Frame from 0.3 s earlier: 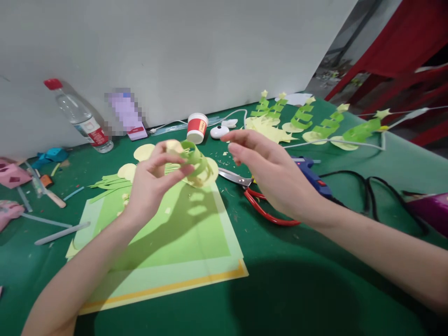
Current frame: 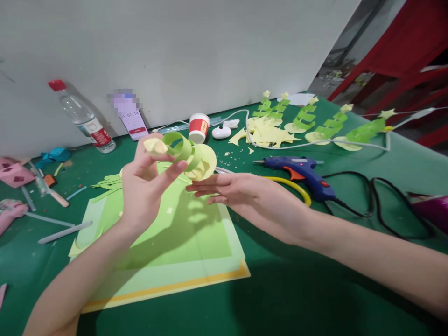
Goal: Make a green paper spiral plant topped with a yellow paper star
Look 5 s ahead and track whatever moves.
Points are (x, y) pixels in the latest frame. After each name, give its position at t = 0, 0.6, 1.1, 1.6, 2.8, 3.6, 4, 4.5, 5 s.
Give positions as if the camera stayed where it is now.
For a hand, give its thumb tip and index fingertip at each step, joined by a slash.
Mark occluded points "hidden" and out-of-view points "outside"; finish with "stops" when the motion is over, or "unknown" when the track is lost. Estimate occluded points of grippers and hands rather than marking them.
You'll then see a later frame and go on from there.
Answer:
green paper spiral plant with yellow star: (186, 155) (194, 165) (191, 162) (189, 204) (190, 204) (191, 204) (190, 205) (192, 206) (193, 209)
left hand: (187, 164)/(177, 163) (197, 174)/(190, 174) (191, 171)/(184, 170) (186, 207)/(184, 213) (188, 208)/(188, 209) (188, 208)/(188, 208) (188, 208)/(187, 208) (191, 210)/(190, 212) (192, 212)/(190, 208)
right hand: (217, 190)/(192, 184) (216, 198)/(192, 189) (214, 196)/(192, 191) (220, 175)/(209, 165) (207, 203)/(194, 203) (206, 205)/(193, 205) (214, 189)/(201, 191) (210, 195)/(197, 190) (208, 199)/(193, 191)

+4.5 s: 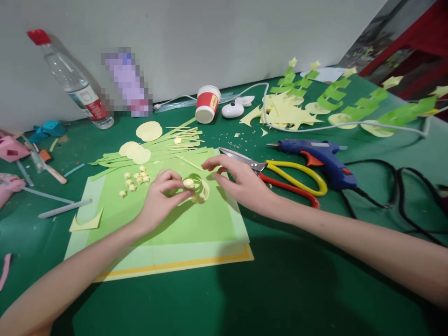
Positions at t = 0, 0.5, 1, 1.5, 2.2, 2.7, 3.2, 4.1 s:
green paper spiral plant with yellow star: (196, 188) (197, 191) (196, 190) (194, 192) (194, 192) (192, 193) (192, 197) (432, 96)
left hand: (194, 192)/(193, 193) (196, 193)/(194, 190) (171, 184)/(173, 187) (173, 184)/(175, 189) (176, 185)/(178, 191) (178, 185)/(179, 190) (178, 184)/(179, 190) (174, 177)/(176, 181)
right hand: (216, 176)/(202, 171) (213, 181)/(197, 172) (218, 175)/(205, 169) (195, 193)/(196, 185) (193, 192)/(193, 182) (195, 187)/(195, 190) (194, 193)/(194, 198) outside

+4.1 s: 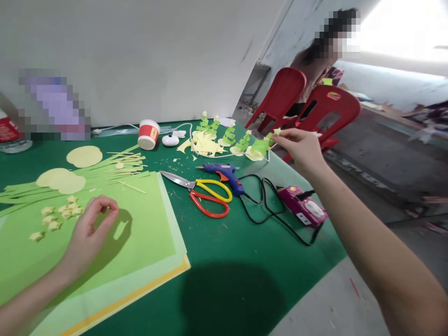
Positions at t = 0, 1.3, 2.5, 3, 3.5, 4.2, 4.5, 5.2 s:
green paper spiral plant with yellow star: (262, 147) (232, 134) (231, 140) stops
thin yellow paper stick: (132, 188) (132, 188) (132, 188) (132, 188) (132, 188) (125, 200) (120, 229) (114, 229)
yellow paper circle: (70, 184) (70, 184) (70, 184) (67, 190) (64, 196) stops
left hand: (115, 208)/(117, 212) (115, 211)/(118, 215) (123, 216)/(125, 222) (79, 195)/(82, 197) (60, 194)/(60, 196) (79, 209)/(105, 202) (109, 218)/(120, 218) (112, 216)/(114, 219)
right hand: (272, 133)/(270, 131) (238, 124)/(240, 125) (205, 146)/(231, 187) unknown

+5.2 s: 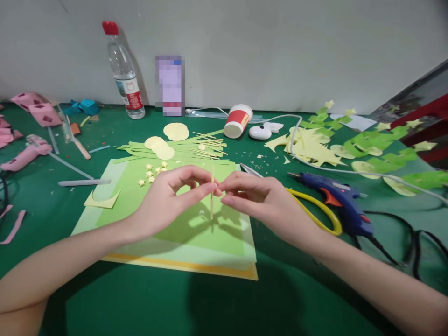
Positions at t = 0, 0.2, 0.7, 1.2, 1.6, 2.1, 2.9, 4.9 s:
thin yellow paper stick: (212, 197) (213, 189) (206, 181) (194, 163) (201, 172) (145, 114) (175, 147) (196, 184)
left hand: (217, 185)/(214, 188) (216, 184)/(213, 188) (206, 168)/(208, 171) (192, 149)/(195, 155) (196, 153)/(198, 159) (154, 111)/(147, 111) (181, 138)/(183, 143) (203, 178)/(202, 180)
right hand: (218, 199)/(212, 198) (211, 211)/(209, 213) (210, 216)/(212, 222) (209, 201)/(203, 188) (208, 214)/(203, 214) (213, 200)/(210, 202) (208, 224)/(197, 204) (248, 138)/(246, 142)

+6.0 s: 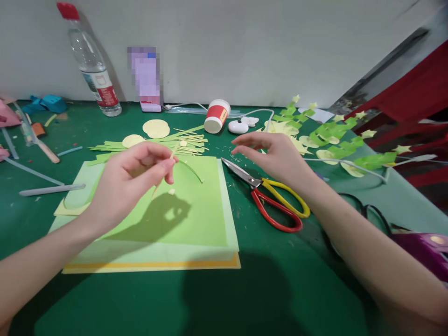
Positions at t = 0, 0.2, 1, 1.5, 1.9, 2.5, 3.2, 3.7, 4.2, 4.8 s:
thin yellow paper stick: (165, 170) (174, 174) (171, 144) (170, 130) (174, 134) (197, 161) (229, 198) (158, 127) (168, 129) (159, 120)
long green paper strip: (186, 165) (188, 168) (186, 163) (180, 154) (180, 154) (160, 159) (153, 164) hidden hidden (166, 169)
left hand: (172, 164)/(174, 165) (180, 169)/(179, 172) (189, 143)/(186, 148) (175, 129)/(176, 133) (180, 134)/(177, 138) (206, 160)/(203, 165) (230, 198)/(237, 216) (168, 138)/(168, 136) (173, 140)/(176, 141) (166, 128)/(167, 136)
right hand: (238, 149)/(230, 147) (234, 153)/(228, 150) (212, 160)/(209, 165) (245, 137)/(240, 141) (242, 138)/(233, 138) (239, 134)/(237, 129) (236, 194)/(234, 197) (265, 133)/(259, 129) (184, 182)/(176, 158) (192, 146)/(202, 140)

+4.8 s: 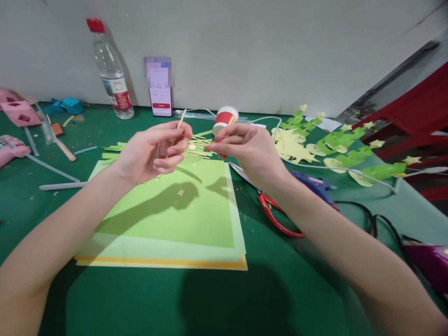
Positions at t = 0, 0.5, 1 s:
thin yellow paper stick: (179, 123) (156, 122) (178, 154)
left hand: (184, 131)/(186, 138) (173, 128)/(176, 128) (190, 164)/(187, 160)
right hand: (207, 148)/(216, 143) (226, 141)/(238, 138) (261, 119)/(275, 116)

